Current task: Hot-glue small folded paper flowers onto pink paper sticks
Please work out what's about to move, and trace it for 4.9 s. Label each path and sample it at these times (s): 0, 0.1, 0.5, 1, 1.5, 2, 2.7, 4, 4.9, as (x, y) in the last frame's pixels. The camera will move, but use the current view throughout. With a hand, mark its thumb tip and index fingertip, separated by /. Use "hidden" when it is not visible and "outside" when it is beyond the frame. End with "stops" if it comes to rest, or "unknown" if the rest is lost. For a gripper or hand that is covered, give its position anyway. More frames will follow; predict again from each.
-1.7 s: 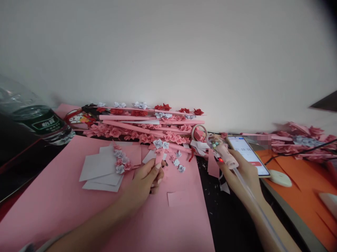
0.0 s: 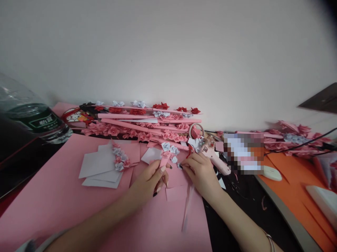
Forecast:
pink paper stick with flowers: (164, 160) (164, 160) (164, 161) (170, 166) (172, 168) (172, 168) (173, 171) (173, 171) (172, 167)
left hand: (167, 166)/(169, 170) (166, 166)/(169, 170) (166, 166)/(168, 171) (175, 173)/(167, 179) (176, 175)/(171, 183) (177, 175)/(170, 183) (176, 177)/(171, 184) (174, 178)/(173, 187) (178, 175)/(170, 179)
right hand: (184, 163)/(182, 166) (184, 165)/(183, 166) (184, 166)/(182, 167) (187, 170)/(182, 166) (186, 170)/(181, 167) (185, 169)/(180, 166) (185, 171)/(181, 166) (186, 168)/(180, 169) (187, 167)/(183, 165)

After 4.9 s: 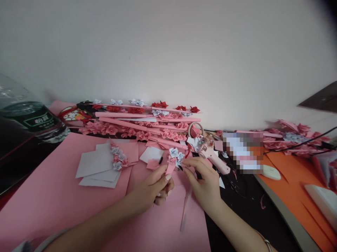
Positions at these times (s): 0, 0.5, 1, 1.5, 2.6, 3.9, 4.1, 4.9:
pink hot glue gun: (212, 154) (212, 154) (212, 154) (210, 150) hidden (195, 171) stops
pink paper stick with flowers: (171, 167) (170, 167) (172, 169) (162, 159) (162, 156) (164, 161) stops
small white paper flower: (179, 162) (178, 163) (179, 164) (168, 151) (165, 146) (168, 150) stops
left hand: (177, 174)/(169, 179) (177, 175)/(171, 178) (177, 175)/(170, 181) (168, 166)/(169, 170) (168, 165)/(168, 174) (170, 170)/(169, 185) stops
right hand: (186, 166)/(182, 165) (187, 166)/(182, 166) (185, 167)/(181, 168) (213, 157)/(215, 149) unknown

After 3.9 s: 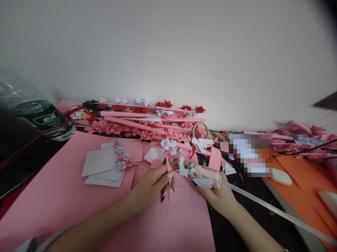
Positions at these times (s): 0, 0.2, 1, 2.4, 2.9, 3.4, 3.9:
pink hot glue gun: (201, 174) (202, 172) (199, 173) (215, 154) stops
pink paper stick with flowers: (168, 162) (169, 162) (168, 161) (158, 152) (161, 154) (164, 157) (165, 157)
small white paper flower: hidden hidden hidden (178, 158) (182, 163) (174, 170) (174, 170)
left hand: (175, 171)/(174, 186) (174, 171)/(173, 186) (174, 171)/(172, 185) (165, 161)/(167, 167) (168, 163)/(169, 170) (173, 169)/(171, 177) (173, 168)/(170, 178)
right hand: (195, 178)/(198, 186) (196, 177)/(198, 185) (197, 177)/(203, 183) (183, 160)/(179, 157) (186, 166)/(181, 166) (183, 174)/(176, 173) (182, 173)/(175, 170)

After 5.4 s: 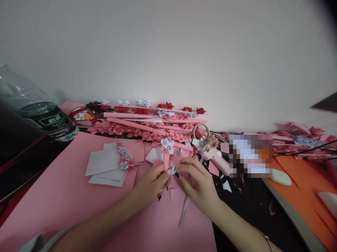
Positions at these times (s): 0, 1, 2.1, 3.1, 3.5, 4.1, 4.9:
pink paper stick with flowers: (166, 160) (175, 170) (175, 170) (176, 170) (176, 170) (177, 170) (171, 163)
small white paper flower: (173, 171) (177, 169) (177, 170) (178, 169) (178, 169) (178, 168) (171, 159)
left hand: (173, 170)/(169, 182) (178, 179)/(175, 194) (180, 180)/(175, 191) (180, 180)/(175, 192) (179, 181)/(175, 190) (180, 181)/(175, 191) (176, 171)/(180, 176)
right hand: (183, 174)/(177, 172) (186, 173)/(181, 171) (188, 172)/(180, 171) (186, 172)/(181, 169) (185, 174)/(181, 170) (185, 171)/(180, 170) (216, 162)/(215, 151)

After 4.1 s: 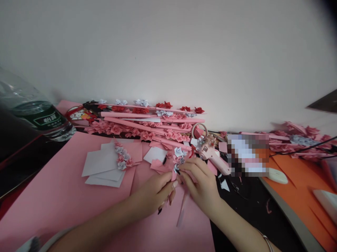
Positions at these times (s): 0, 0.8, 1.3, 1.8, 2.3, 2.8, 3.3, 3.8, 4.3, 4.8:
pink hot glue gun: (213, 154) (213, 153) (215, 152) (232, 158) (205, 173) (203, 172) (203, 172) (203, 172) (203, 172) (201, 176)
pink paper stick with flowers: (175, 170) (170, 163) (166, 158) (166, 157) (169, 160) stops
small white paper flower: (176, 168) (170, 158) (166, 153) (166, 152) (169, 154) stops
left hand: (179, 181)/(174, 191) (175, 171)/(178, 176) (172, 168)/(175, 171) (171, 166)/(172, 175) (174, 173)/(175, 182) (174, 175)/(175, 185) (175, 174)/(176, 182) (175, 174)/(176, 185) (178, 174)/(177, 184) (175, 174)/(174, 185)
right hand: (183, 171)/(179, 169) (215, 161)/(213, 151) (216, 160)/(218, 148) (217, 161)/(216, 156) (198, 180)/(198, 185) (197, 178)/(197, 182) (198, 180)/(201, 185) (197, 178)/(197, 182) (198, 176)/(202, 181) (195, 182)/(199, 184)

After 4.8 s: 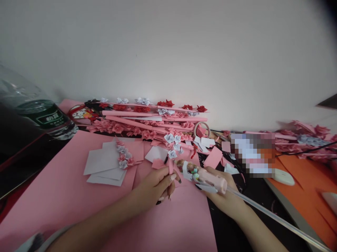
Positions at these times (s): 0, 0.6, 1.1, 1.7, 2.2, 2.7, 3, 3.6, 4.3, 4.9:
pink hot glue gun: (203, 176) (203, 176) (204, 175) (204, 175) (210, 162) (214, 155) (218, 160) stops
pink paper stick with flowers: (171, 160) (172, 162) (172, 162) (171, 161) (169, 158) (164, 155) (167, 156) stops
small white paper flower: (172, 154) (173, 155) (173, 155) (172, 154) (169, 151) (164, 148) (167, 149) (169, 151) (168, 150) (167, 149)
left hand: (176, 174)/(175, 185) (177, 176)/(174, 187) (177, 175)/(174, 186) (178, 174)/(177, 184) (175, 171)/(177, 179) (171, 166)/(174, 173) (173, 169)/(176, 174) (174, 170)/(177, 177) (175, 169)/(177, 174) (175, 168)/(174, 175)

